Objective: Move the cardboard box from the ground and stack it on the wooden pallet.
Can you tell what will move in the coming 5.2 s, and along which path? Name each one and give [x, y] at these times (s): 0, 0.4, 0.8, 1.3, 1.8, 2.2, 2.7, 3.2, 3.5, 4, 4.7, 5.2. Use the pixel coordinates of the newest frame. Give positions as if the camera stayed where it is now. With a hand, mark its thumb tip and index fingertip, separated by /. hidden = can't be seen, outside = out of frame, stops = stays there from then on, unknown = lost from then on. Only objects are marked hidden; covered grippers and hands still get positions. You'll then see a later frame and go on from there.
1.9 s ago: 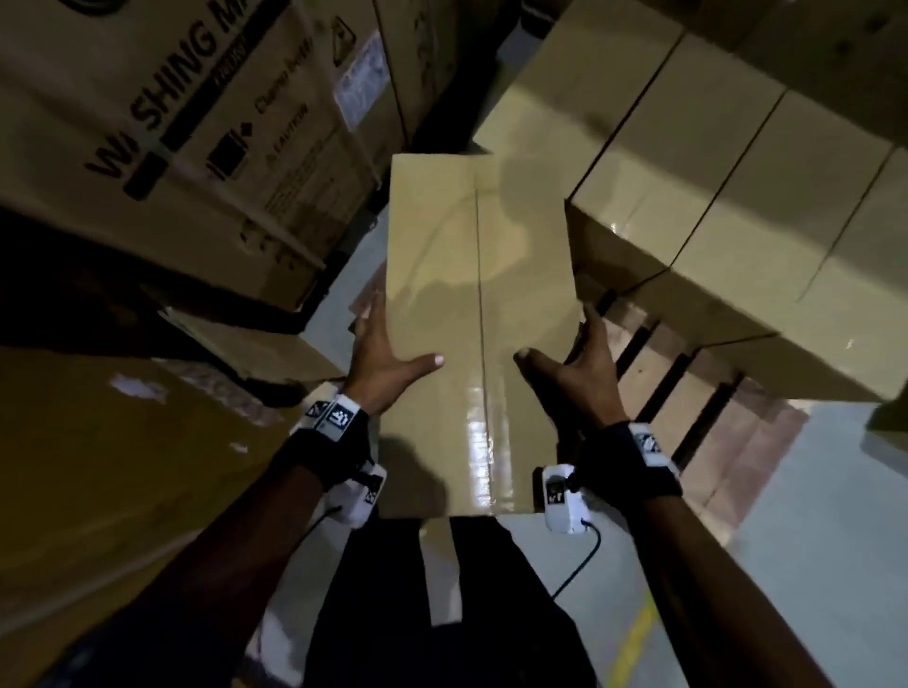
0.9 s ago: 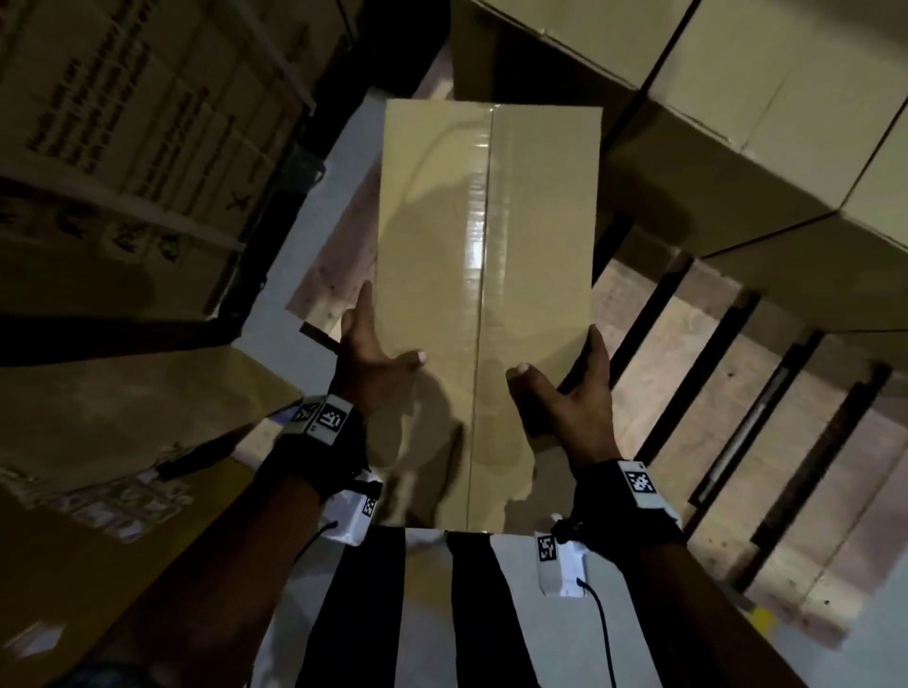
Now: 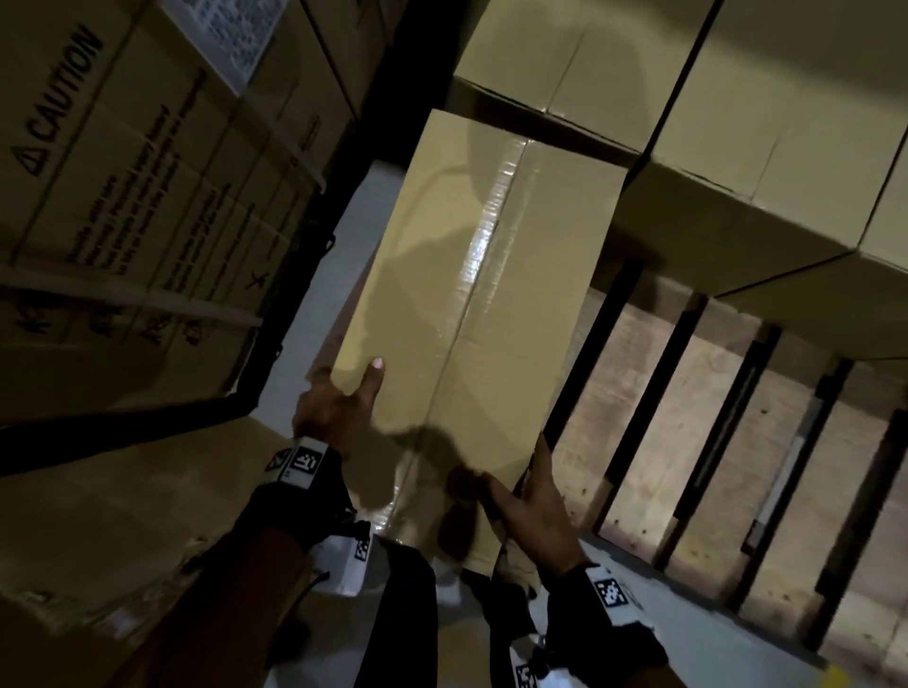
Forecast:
taped brown cardboard box: [471, 333] [474, 325] [475, 317] [475, 305] [462, 278] [462, 278] [462, 278] [462, 278] [462, 278] [462, 278] hidden hidden
left hand: [378, 353]/[341, 364] [355, 353]/[347, 368] unknown

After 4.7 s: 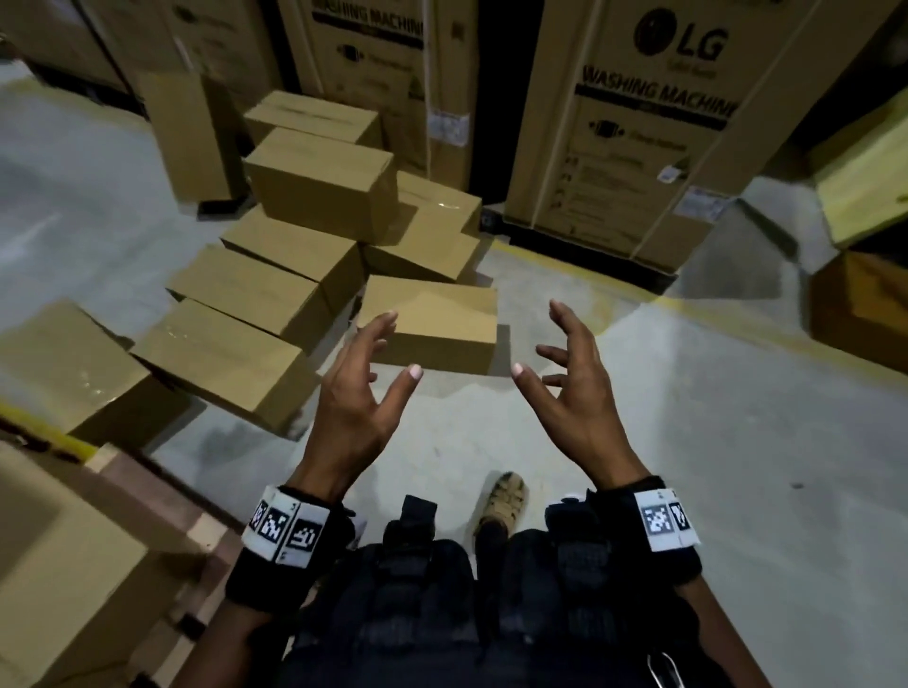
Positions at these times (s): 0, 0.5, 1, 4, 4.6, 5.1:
taped brown cardboard box: [428, 323] [428, 323] [428, 323] [420, 309] [380, 228] [332, 142]
left hand: [412, 369]/[389, 314] [413, 223]/[385, 194] [411, 177]/[393, 162] [431, 295]/[391, 310] [400, 212]/[345, 227] [383, 137]/[309, 149]
right hand: [518, 365]/[555, 303] [495, 193]/[506, 150] [460, 161]/[465, 138] [437, 275]/[428, 260] [401, 179]/[389, 148] [387, 84]/[364, 29]

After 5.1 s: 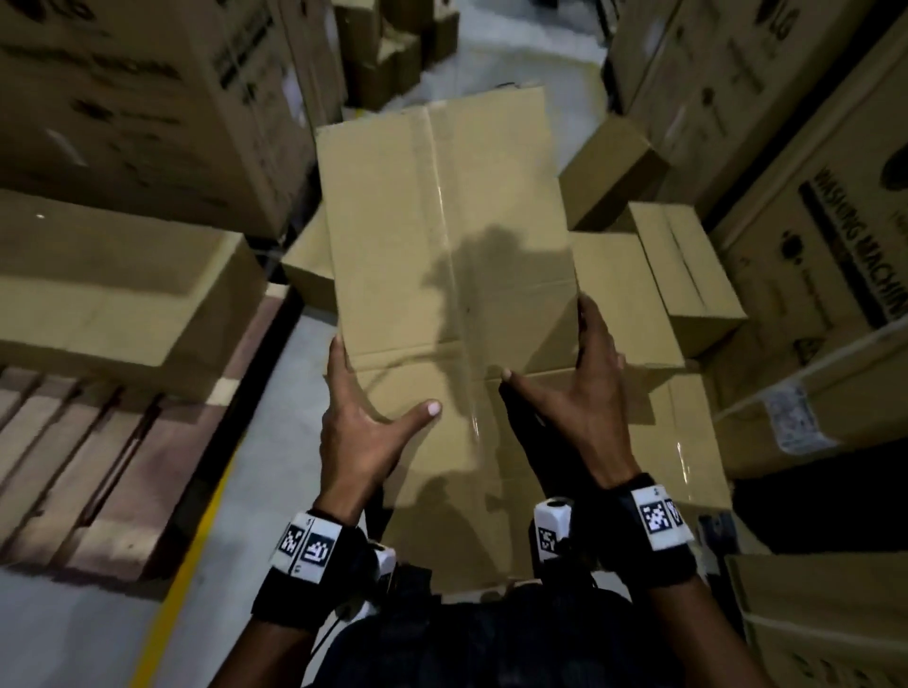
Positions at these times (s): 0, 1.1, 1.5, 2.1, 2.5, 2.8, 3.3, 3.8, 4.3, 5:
taped brown cardboard box: [457, 333] outside outside hidden hidden hidden outside outside outside outside
left hand: [436, 405]/[334, 332] outside unknown
right hand: [509, 373]/[586, 293] outside/[214, 538] outside outside outside outside outside outside outside outside

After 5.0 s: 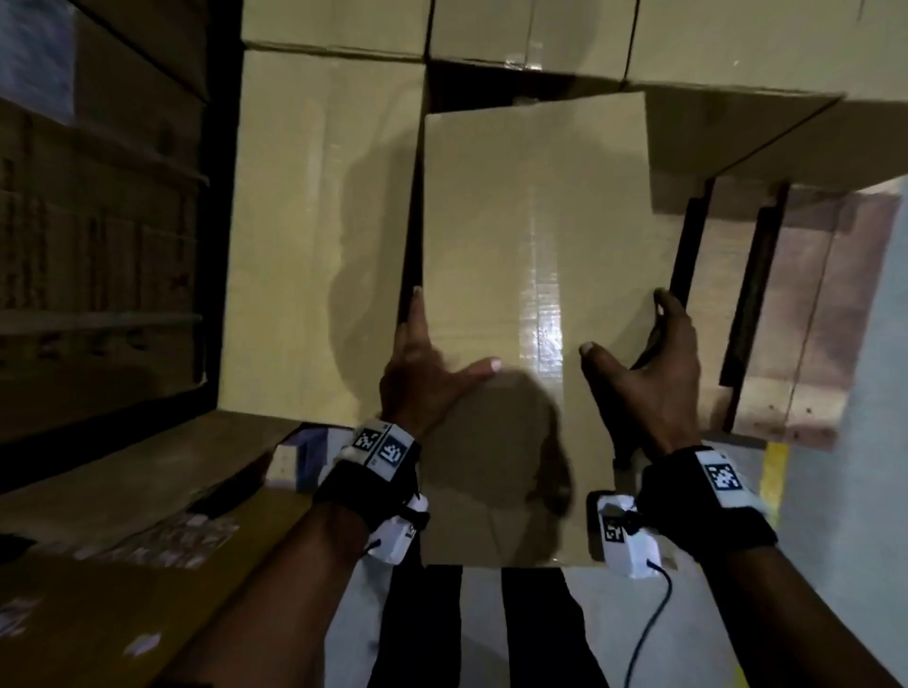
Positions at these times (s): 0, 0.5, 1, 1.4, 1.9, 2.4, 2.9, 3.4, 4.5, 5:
taped brown cardboard box: [532, 329] [510, 278] [511, 271] [508, 272] [504, 276] [504, 275] [499, 265] [501, 282] [506, 266] [506, 266]
left hand: [505, 364]/[414, 287] [481, 333]/[410, 273] [484, 370]/[427, 295] [452, 465]/[414, 364] [422, 434]/[407, 361] [417, 448]/[396, 362] [421, 452]/[388, 354] [422, 451]/[393, 367] unknown
right hand: [591, 346]/[663, 294] [557, 308]/[617, 268] [553, 343]/[605, 303] [536, 422]/[581, 381] [524, 424]/[574, 387] [520, 424]/[565, 386] [516, 419]/[567, 366] [518, 418]/[569, 363] unknown

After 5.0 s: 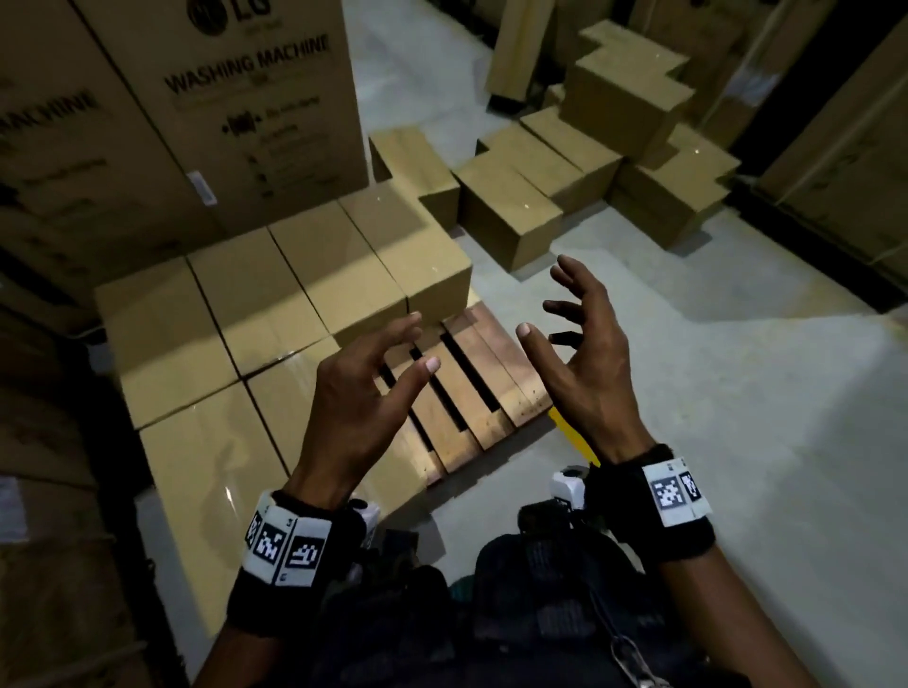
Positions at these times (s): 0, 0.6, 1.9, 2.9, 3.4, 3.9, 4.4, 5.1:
taped brown cardboard box: [624, 102] [624, 102] [624, 102] [624, 102] [624, 102] [624, 102] [609, 106] [598, 106]
left hand: [432, 361]/[418, 317] [757, 299]/[742, 256] [874, 72]/[869, 58] outside [660, 5]/[653, 6] [630, 54]/[614, 50] [627, 85]/[618, 92] [614, 83]/[585, 110]
right hand: [527, 324]/[566, 258] [837, 298]/[894, 237] outside outside [682, 5]/outside [639, 53]/[638, 52] [640, 79]/[652, 78] [637, 71]/[636, 66]

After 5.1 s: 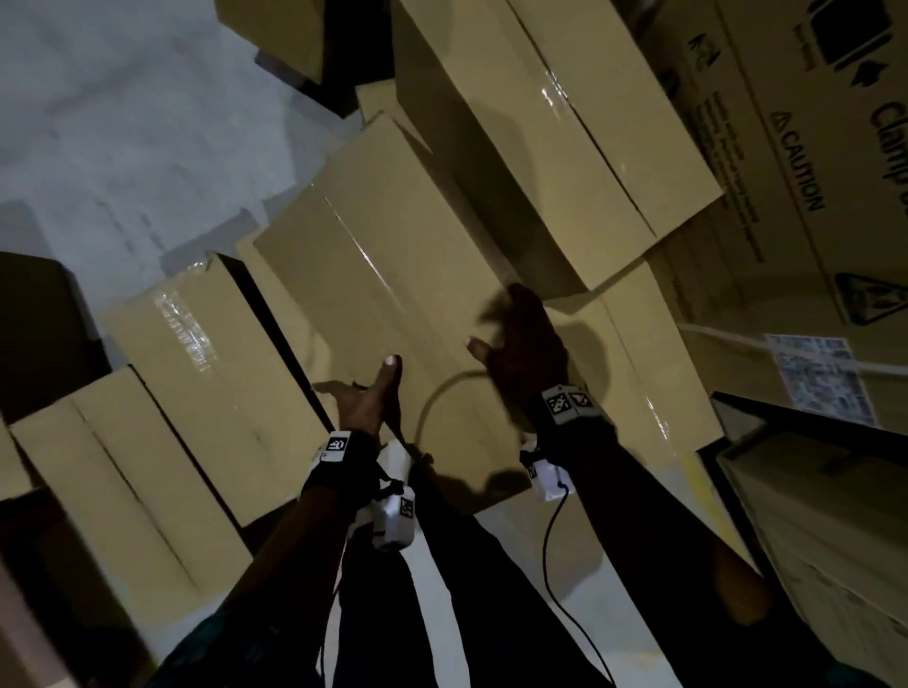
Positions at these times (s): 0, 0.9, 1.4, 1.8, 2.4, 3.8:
taped brown cardboard box: [404, 305] [290, 402] outside outside outside hidden
left hand: [397, 352]/[317, 387] [256, 566]/[94, 492] outside unknown
right hand: [468, 343]/[484, 304] [329, 481]/[383, 339] unknown

